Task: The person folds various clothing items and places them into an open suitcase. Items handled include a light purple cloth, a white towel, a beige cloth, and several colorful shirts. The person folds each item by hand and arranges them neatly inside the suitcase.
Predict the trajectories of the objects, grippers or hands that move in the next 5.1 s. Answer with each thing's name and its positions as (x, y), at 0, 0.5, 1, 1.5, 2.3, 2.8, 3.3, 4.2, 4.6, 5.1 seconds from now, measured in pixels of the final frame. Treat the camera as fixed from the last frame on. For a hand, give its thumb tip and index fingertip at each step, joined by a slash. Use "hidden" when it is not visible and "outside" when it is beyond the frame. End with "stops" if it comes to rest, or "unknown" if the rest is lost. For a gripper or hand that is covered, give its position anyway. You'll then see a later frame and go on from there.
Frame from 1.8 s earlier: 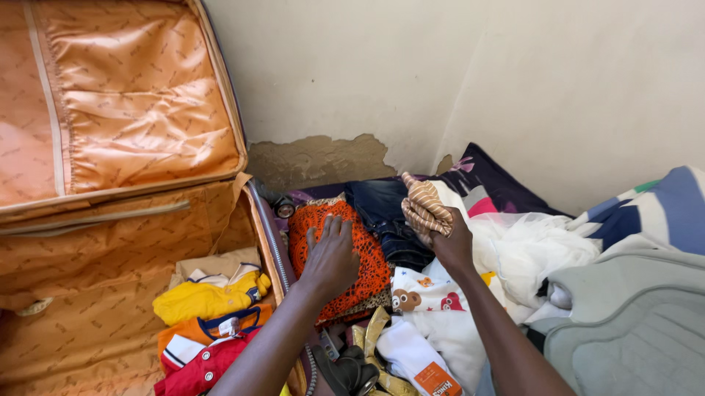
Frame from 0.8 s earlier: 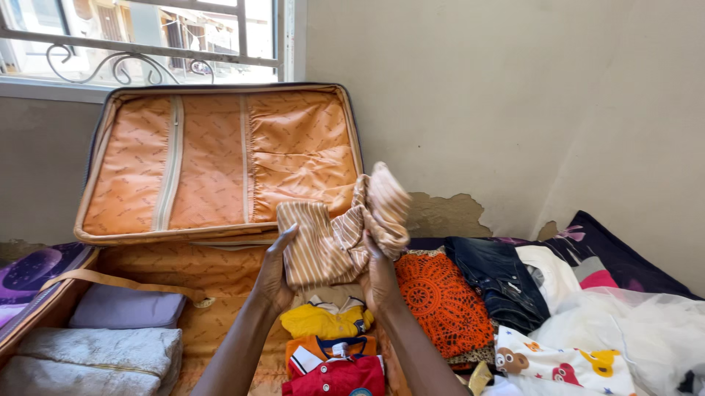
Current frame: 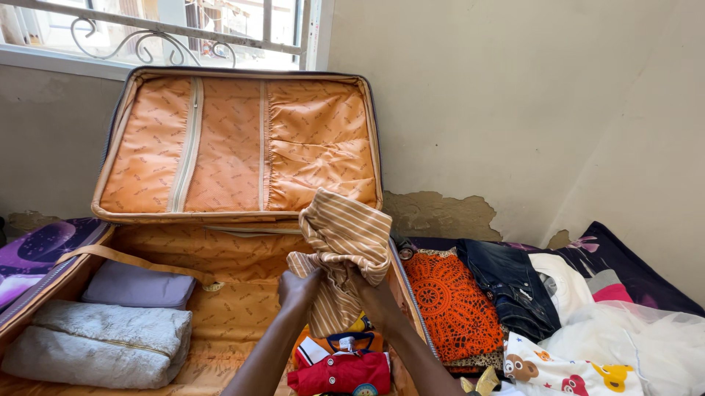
tan and white striped garment: (343, 255) (364, 243) (352, 245) (325, 261) (321, 284) (322, 294) (346, 260) (338, 292) (342, 276) (346, 259)
left hand: (323, 266)/(314, 275) (322, 248)/(332, 257) (335, 262)/(333, 262) (307, 251)/(318, 260) (307, 262)/(320, 264) (319, 269)/(329, 264) (324, 291)/(328, 271) (305, 275)/(304, 294) (320, 277)/(305, 277) (323, 261)/(312, 265)
right hand: (350, 262)/(346, 250) (375, 245)/(368, 236) (357, 255)/(348, 246) (311, 296)/(324, 251) (345, 258)/(352, 253) (338, 267)/(338, 260) (367, 247)/(377, 242) (363, 276)/(369, 297) (373, 267)/(372, 287) (372, 264)/(386, 254)

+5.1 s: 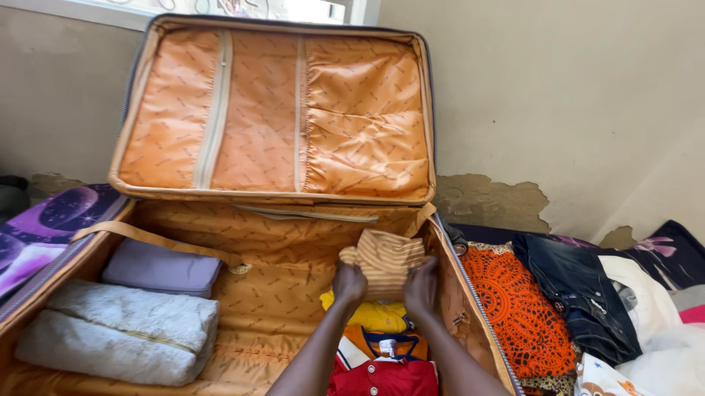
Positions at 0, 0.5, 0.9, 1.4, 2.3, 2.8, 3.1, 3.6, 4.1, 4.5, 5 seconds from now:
tan and white striped garment: (384, 262) (384, 262) (375, 255) (372, 278) stops
left hand: (357, 262)/(343, 265) (383, 297)/(386, 265) (373, 288)/(371, 262) (346, 272)/(350, 234) (594, 372)/(591, 324) (565, 373)/(548, 327) (564, 375)/(546, 330) (538, 350)/(527, 308) (527, 330)/(524, 285) (526, 323)/(523, 279) (522, 325)/(518, 280)
right hand: (413, 270)/(429, 259) (391, 286)/(398, 260) (376, 282)/(387, 255) (383, 267)/(398, 227) (634, 382)/(651, 340) (582, 378)/(597, 347) (580, 377)/(595, 347) (585, 368)/(595, 339) (581, 355)/(592, 324) (572, 347)/(583, 318) (565, 348)/(577, 321)

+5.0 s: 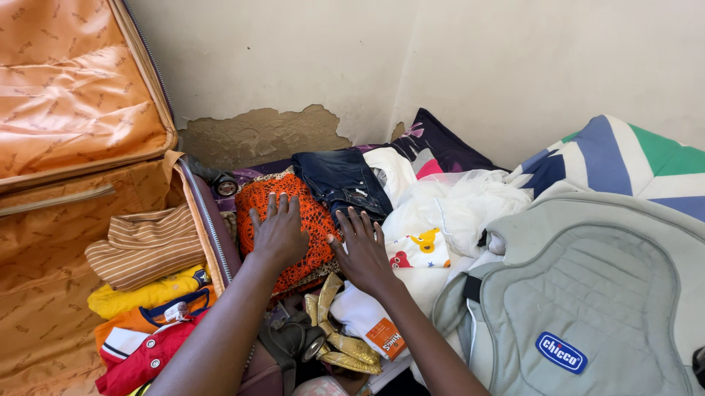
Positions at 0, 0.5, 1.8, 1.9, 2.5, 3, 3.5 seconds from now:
right hand: (331, 238)/(342, 212) (331, 219)/(344, 192) (351, 215)/(364, 190) (355, 217)/(367, 191) (339, 231)/(360, 197) (337, 216)/(348, 181) (346, 205)/(352, 184)

